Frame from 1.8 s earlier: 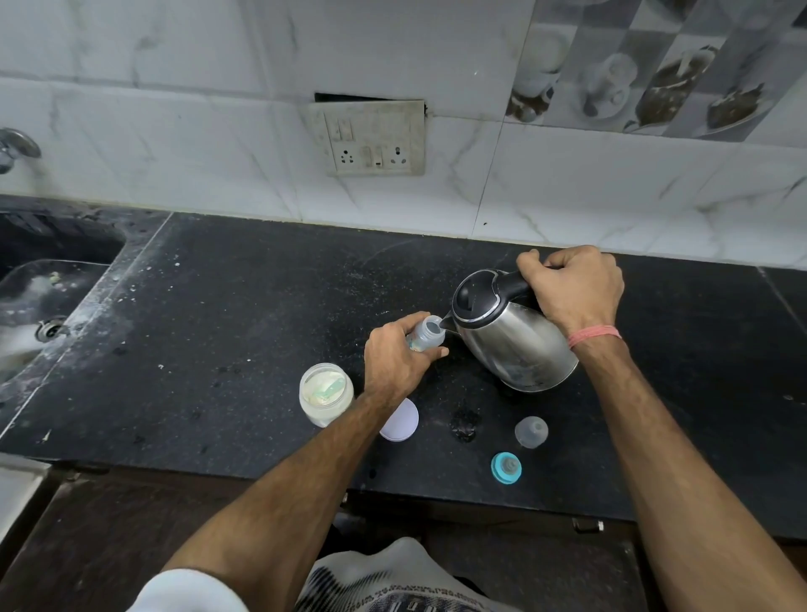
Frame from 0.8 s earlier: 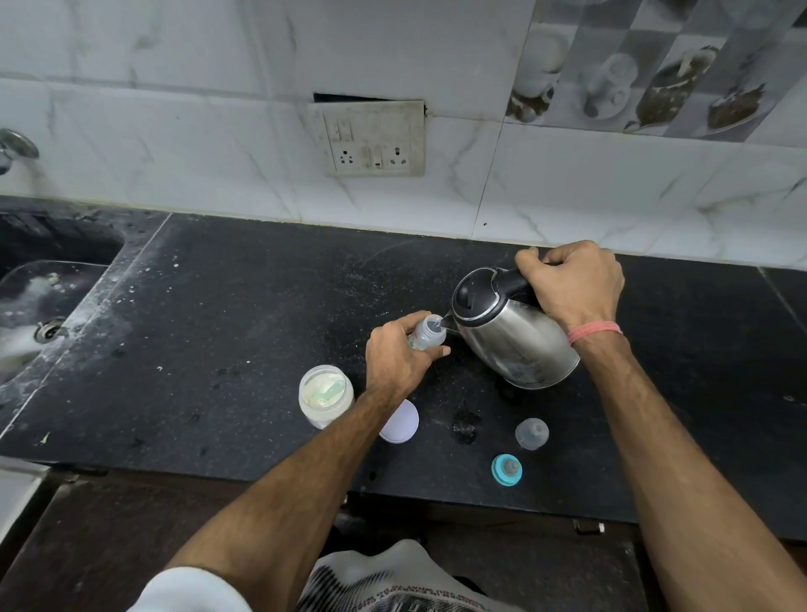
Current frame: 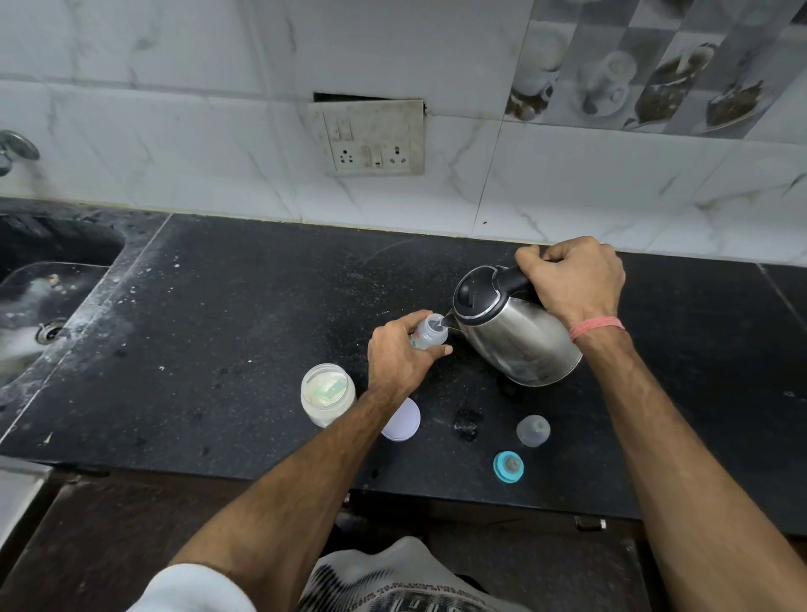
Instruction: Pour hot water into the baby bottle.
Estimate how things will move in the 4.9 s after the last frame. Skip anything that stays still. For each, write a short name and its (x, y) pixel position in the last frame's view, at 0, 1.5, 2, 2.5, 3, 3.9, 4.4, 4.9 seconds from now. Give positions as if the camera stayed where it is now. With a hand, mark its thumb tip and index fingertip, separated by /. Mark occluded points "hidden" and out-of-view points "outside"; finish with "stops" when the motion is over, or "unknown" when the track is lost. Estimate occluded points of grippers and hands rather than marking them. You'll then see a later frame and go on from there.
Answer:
left hand: (452, 350)/(433, 317) (457, 351)/(423, 304) stops

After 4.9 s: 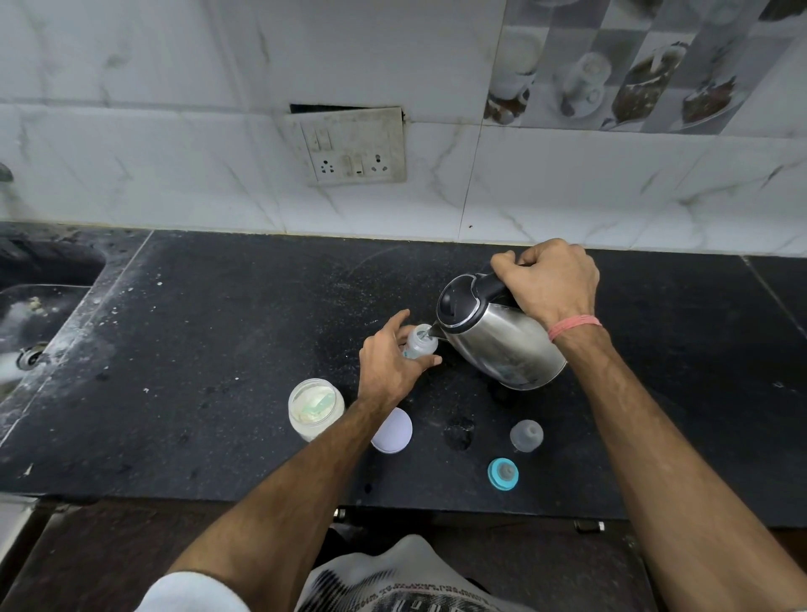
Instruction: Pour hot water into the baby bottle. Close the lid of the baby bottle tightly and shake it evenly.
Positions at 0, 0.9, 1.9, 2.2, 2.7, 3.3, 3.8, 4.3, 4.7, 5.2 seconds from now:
stainless steel electric kettle: (498, 332) (499, 335) (483, 335) stops
clear plastic baby bottle: (420, 343) (420, 342) (423, 362) (427, 372) (435, 384) (441, 397) (453, 422) (451, 422) (446, 426) (445, 428)
teal bottle ring with nipple: (503, 473) (503, 473) (503, 473) (503, 473) (503, 473) (503, 473) (501, 469) (486, 421) (456, 414) (452, 416)
left hand: (444, 363)/(404, 313) (444, 363)/(406, 313) (442, 377)/(423, 348) (444, 388)/(427, 358) (454, 402)/(437, 370) (458, 412)/(441, 381) (469, 439)/(452, 406) (468, 442)/(453, 407) (459, 435)/(452, 408) (459, 439)/(451, 410)
right hand: (507, 251)/(514, 288) (516, 256)/(528, 294) (540, 287)/(546, 325) (540, 294)/(550, 331) (550, 291)/(540, 326) (541, 363)/(560, 356) (484, 470)/(499, 453) (489, 430)/(498, 416) (454, 416)/(449, 399) (455, 412)/(446, 398)

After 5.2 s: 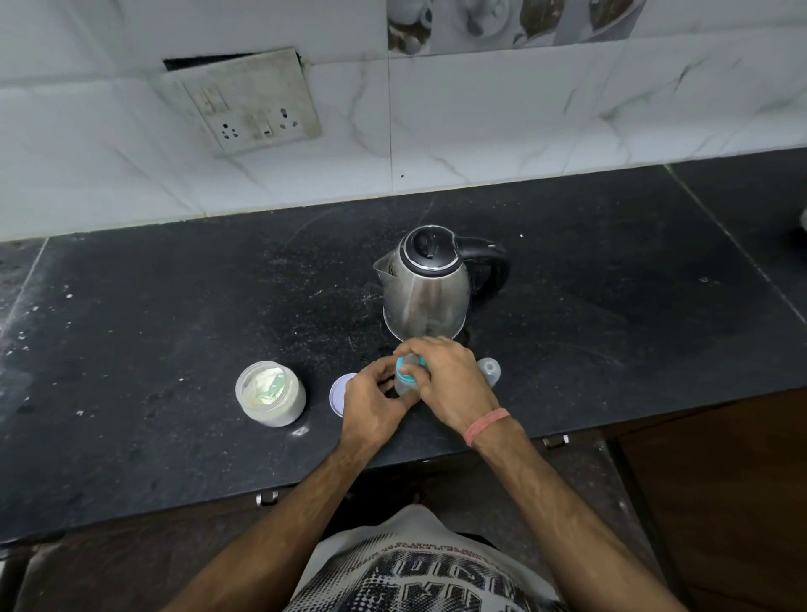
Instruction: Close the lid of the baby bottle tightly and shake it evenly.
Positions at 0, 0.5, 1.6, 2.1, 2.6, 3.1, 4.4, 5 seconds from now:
right hand: (410, 365)/(398, 353) (396, 368)/(401, 344) (400, 381)/(407, 353) (382, 379)/(429, 363) (416, 392)/(410, 338) (414, 385)/(402, 346) (394, 381)/(406, 355) (400, 400)/(422, 335)

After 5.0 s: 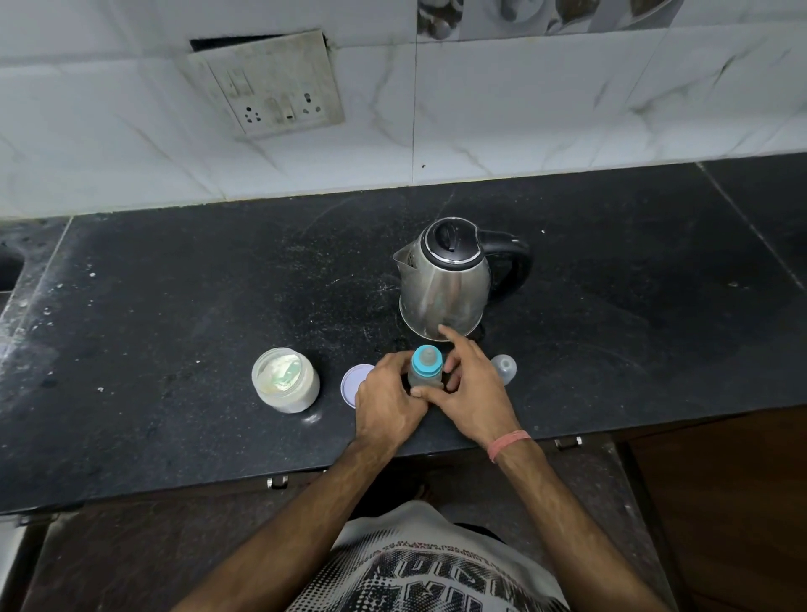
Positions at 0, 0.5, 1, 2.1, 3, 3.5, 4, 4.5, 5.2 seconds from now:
clear plastic baby bottle: (424, 377) (423, 378) (419, 381) (421, 379) (424, 382) (436, 374) (475, 340) (506, 345) (500, 398)
teal bottle ring with nipple: (427, 360) (427, 359) (423, 364) (426, 364) (426, 368) (445, 355) (517, 318) (552, 324) (549, 381)
clear dome bottle cap: (503, 368) (496, 373) (432, 352) (426, 356) (426, 358) (451, 346) (537, 309) (574, 315) (572, 375)
left hand: (427, 385)/(421, 357) (441, 385)/(417, 355) (435, 378)/(420, 359) (428, 380)/(420, 359) (420, 391)/(418, 366) (427, 395)/(418, 357) (461, 414)/(415, 357) (459, 414)/(416, 360) (462, 421)/(415, 363)
right hand: (414, 393)/(439, 328) (495, 386)/(490, 352) (425, 370)/(434, 331) (419, 375)/(420, 341) (418, 387)/(421, 335) (427, 383)/(449, 323) (473, 339)/(542, 291) (514, 342)/(577, 301) (512, 386)/(578, 358)

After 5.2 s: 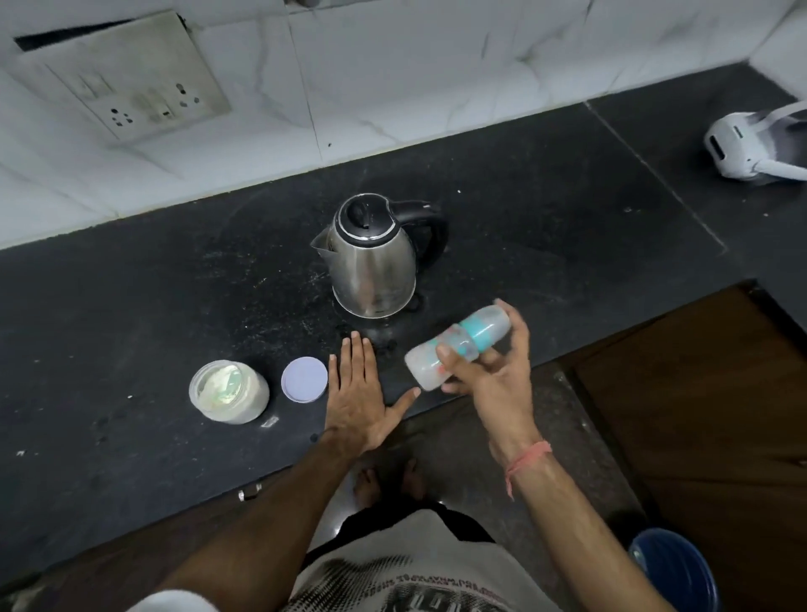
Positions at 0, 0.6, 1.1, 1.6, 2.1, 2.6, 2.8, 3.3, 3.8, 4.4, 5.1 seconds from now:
clear plastic baby bottle: (439, 358) (486, 322) (477, 300) (444, 328) (428, 364) (428, 372) (442, 324) (466, 311) (455, 337) (480, 306) (453, 347)
teal bottle ring with nipple: (478, 332) (539, 316) (530, 282) (487, 294) (442, 317) (443, 328) (482, 293) (514, 300) (496, 308) (532, 290) (486, 312)
clear dome bottle cap: (492, 322) (556, 315) (548, 277) (503, 283) (448, 298) (449, 310) (497, 283) (529, 297) (511, 297) (549, 285) (499, 299)
left hand: (415, 387)/(361, 344) (426, 394)/(360, 342) (432, 398)/(359, 341) (430, 396)/(360, 341) (432, 398)/(360, 341) stops
right hand: (446, 344)/(500, 305) (488, 320)/(542, 292) (485, 299)/(534, 260) (456, 319)/(500, 267) (433, 352)/(445, 269) (432, 361)/(447, 284) (450, 317)/(487, 265) (477, 305)/(517, 277) (469, 327)/(504, 281) (492, 310)/(529, 266) (470, 328)/(506, 275)

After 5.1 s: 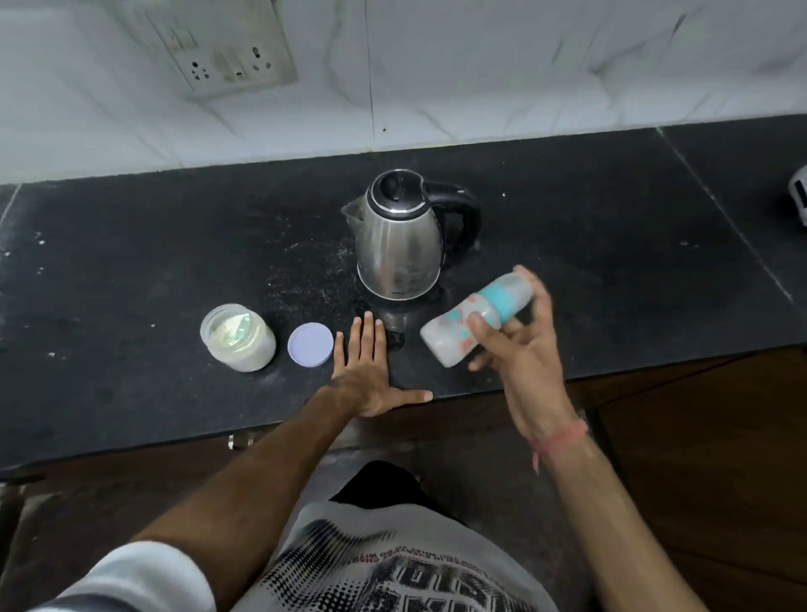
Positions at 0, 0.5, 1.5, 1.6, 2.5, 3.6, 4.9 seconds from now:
clear plastic baby bottle: (458, 331) (441, 341) (469, 316) (457, 337) (475, 322) (460, 355) (441, 367)
teal bottle ring with nipple: (498, 302) (477, 303) (514, 287) (494, 297) (526, 290) (498, 314) (476, 323)
clear dome bottle cap: (514, 290) (491, 289) (533, 277) (509, 282) (544, 279) (515, 298) (490, 304)
right hand: (477, 313)/(527, 269) (460, 320)/(503, 264) (489, 308)/(527, 257) (478, 318)/(516, 258) (495, 307)/(534, 260) (480, 331)/(522, 272) (459, 343)/(501, 272)

